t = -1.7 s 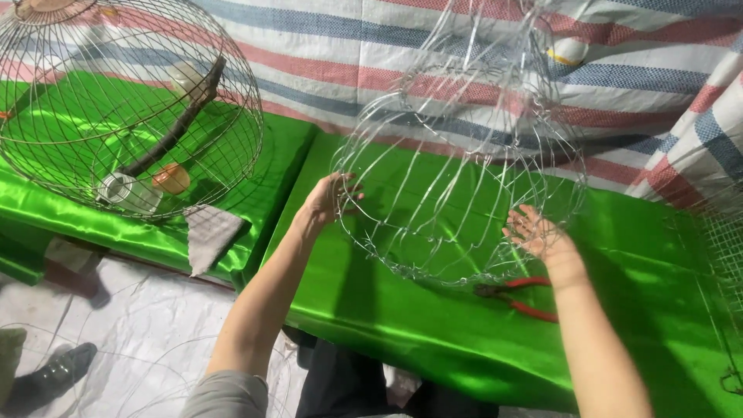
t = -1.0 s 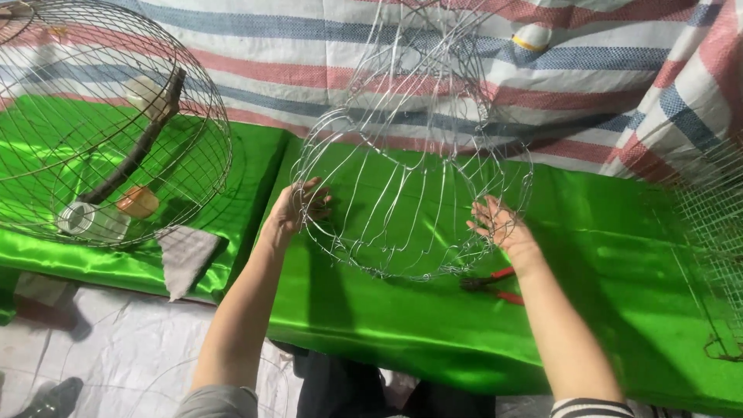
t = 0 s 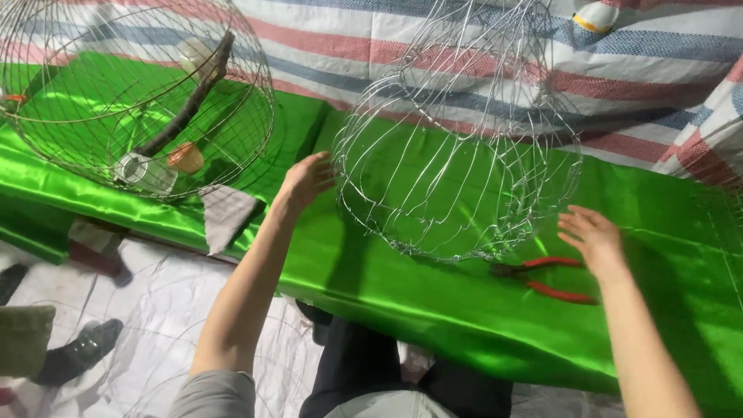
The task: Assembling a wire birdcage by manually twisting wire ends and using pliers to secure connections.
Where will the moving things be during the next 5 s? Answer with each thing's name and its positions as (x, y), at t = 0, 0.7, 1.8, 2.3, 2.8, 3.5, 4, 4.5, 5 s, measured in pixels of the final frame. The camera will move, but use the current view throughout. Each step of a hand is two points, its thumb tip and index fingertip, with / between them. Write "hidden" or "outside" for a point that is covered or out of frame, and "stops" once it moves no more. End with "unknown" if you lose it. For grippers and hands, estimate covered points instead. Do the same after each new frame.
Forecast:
unfinished silver wire birdcage: (460, 142) (460, 142) (460, 142) (460, 142) (460, 142) (449, 135) (458, 134) (465, 116) (476, 143)
red-handled pliers: (539, 276) (528, 273) (681, 263) (668, 261) (673, 267) (688, 282) stops
left hand: (323, 155)/(328, 154) (323, 188)/(330, 184) (329, 193)/(333, 190) (330, 194)/(333, 187) (328, 200)/(336, 190) (329, 199)/(336, 189) (334, 173)/(332, 147) (328, 112)/(339, 98) (329, 136)/(337, 122)
right hand: (576, 216)/(570, 210) (533, 293)/(534, 252) (669, 272)/(699, 269) (656, 267)/(690, 276) (567, 107)/(620, 53) (500, 61)/(558, 9) (494, 43)/(538, 13) unknown

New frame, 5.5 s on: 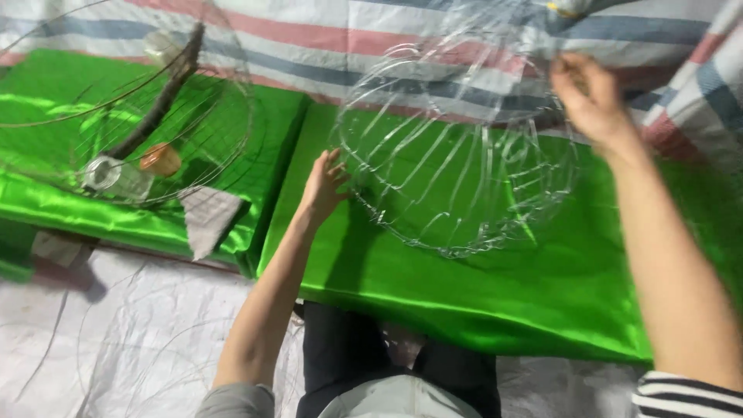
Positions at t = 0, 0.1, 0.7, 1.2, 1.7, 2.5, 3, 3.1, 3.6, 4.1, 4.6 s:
unfinished silver wire birdcage: (460, 135) (456, 136) (453, 116) (443, 123) (442, 127) (453, 129) (450, 126) (449, 127) (448, 126) (449, 127) (467, 96)
left hand: (326, 154)/(338, 150) (327, 156)/(338, 150) (318, 128)/(339, 122) (324, 112)/(347, 109) (317, 107)/(330, 115) (348, 95)/(337, 65) (346, 112)/(345, 94) (345, 116)/(349, 97) (340, 126)/(345, 106) (335, 119)/(346, 108) (350, 69)/(359, 66)
right hand: (552, 73)/(552, 61) (557, 60)/(546, 68) (565, 35)/(569, 44) (517, 58)/(534, 79) (532, 90)/(538, 95) (555, 148)/(554, 122) (553, 131)/(548, 138) (556, 130)/(548, 138) (563, 127)/(552, 143) (567, 122)/(555, 139) (588, 117)/(573, 132)

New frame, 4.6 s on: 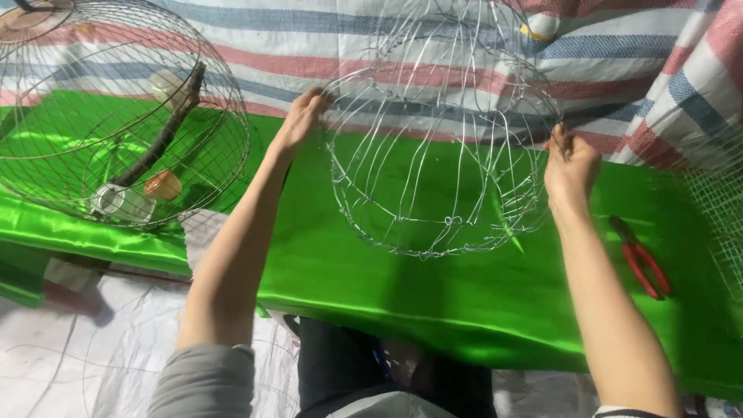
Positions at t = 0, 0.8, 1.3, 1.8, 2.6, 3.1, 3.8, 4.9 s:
unfinished silver wire birdcage: (441, 116) (433, 146) (433, 146) (438, 143) (447, 143) stops
left hand: (330, 97)/(341, 93) (305, 156)/(300, 135) (333, 183)/(327, 174) (349, 192)/(334, 175) (366, 140)/(368, 110) (416, 156)/(404, 118) (417, 171)/(403, 121) (410, 173)/(403, 126)
right hand: (556, 130)/(544, 145) (525, 176)/(557, 143) (480, 132)/(525, 88) (475, 112)/(561, 44) (519, 151)/(516, 141) (486, 154)/(492, 137) (476, 138)/(491, 149) (479, 137)/(494, 151)

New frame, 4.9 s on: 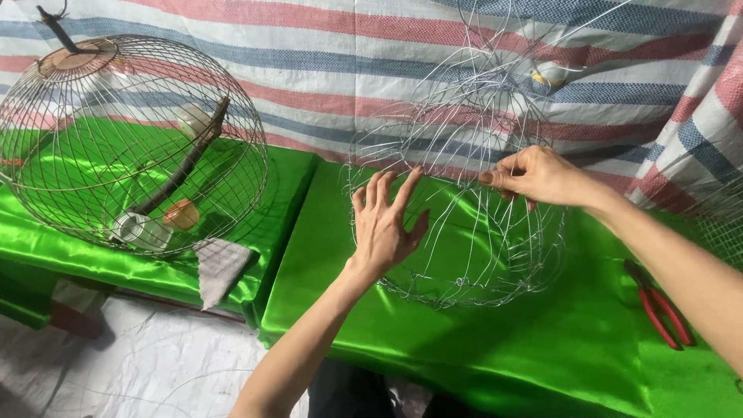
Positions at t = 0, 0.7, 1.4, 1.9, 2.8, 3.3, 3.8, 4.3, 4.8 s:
left hand: (425, 213)/(419, 168) (429, 209)/(414, 165) (416, 158)/(410, 120) (415, 157)/(411, 128) (424, 163)/(419, 108) (426, 161)/(419, 124) (428, 169)/(421, 129) (405, 149)/(408, 109) (376, 141)/(376, 122)
right hand: (492, 180)/(508, 193) (561, 169)/(553, 159) (520, 192)/(521, 178) (522, 181)/(527, 175) (525, 187)/(528, 175) (534, 182)/(537, 173) (537, 179)/(541, 173) (536, 189)/(547, 167) (541, 210)/(561, 169)

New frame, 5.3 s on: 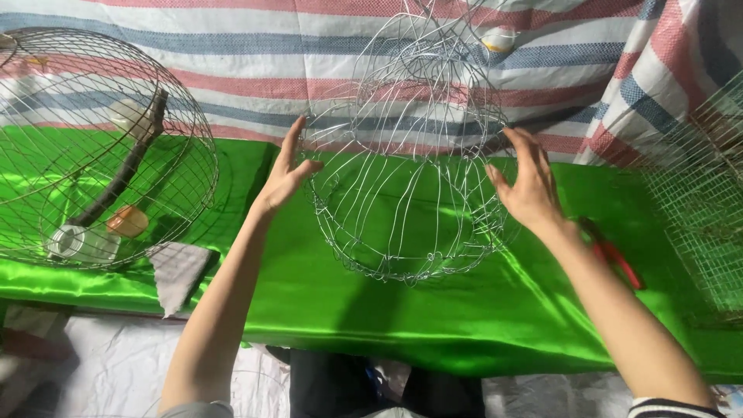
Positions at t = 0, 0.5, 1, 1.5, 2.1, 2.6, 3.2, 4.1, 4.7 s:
left hand: (324, 161)/(306, 113) (324, 160)/(300, 130) (315, 169)/(303, 139) (314, 172)/(303, 139) (324, 166)/(307, 136) (372, 83)/(373, 51) (386, 90)/(395, 83) (347, 66)/(349, 58) (304, 127)/(304, 117)
right hand: (490, 166)/(507, 128) (478, 164)/(493, 123) (506, 146)/(500, 151) (510, 139)/(501, 127) (512, 132)/(496, 142) (513, 126)/(489, 161) (519, 124)/(498, 141) (497, 180)/(515, 132) (509, 223)/(529, 178)

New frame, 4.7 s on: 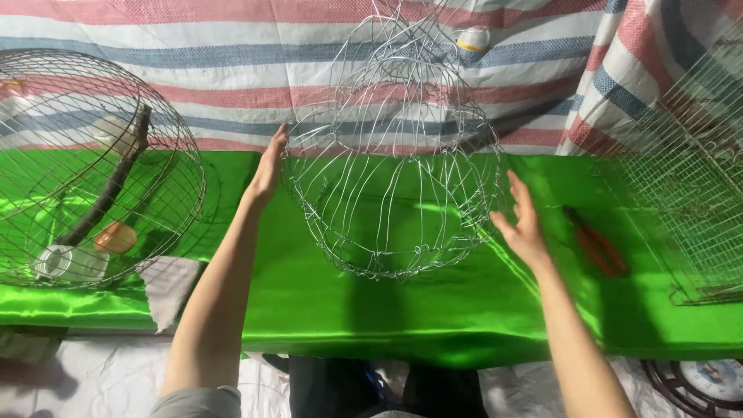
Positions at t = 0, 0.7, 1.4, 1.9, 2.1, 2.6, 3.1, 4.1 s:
left hand: (285, 132)/(285, 122) (287, 139)/(292, 138) (292, 141)/(302, 137) (290, 140)/(299, 129) (289, 140)/(299, 128) (292, 143)/(295, 128) stops
right hand: (491, 214)/(508, 169) (483, 167)/(500, 158) (503, 163)/(497, 176) (504, 157)/(497, 176) (499, 161)/(498, 171) (488, 160)/(494, 148) (497, 162)/(500, 149) (484, 187)/(496, 154)

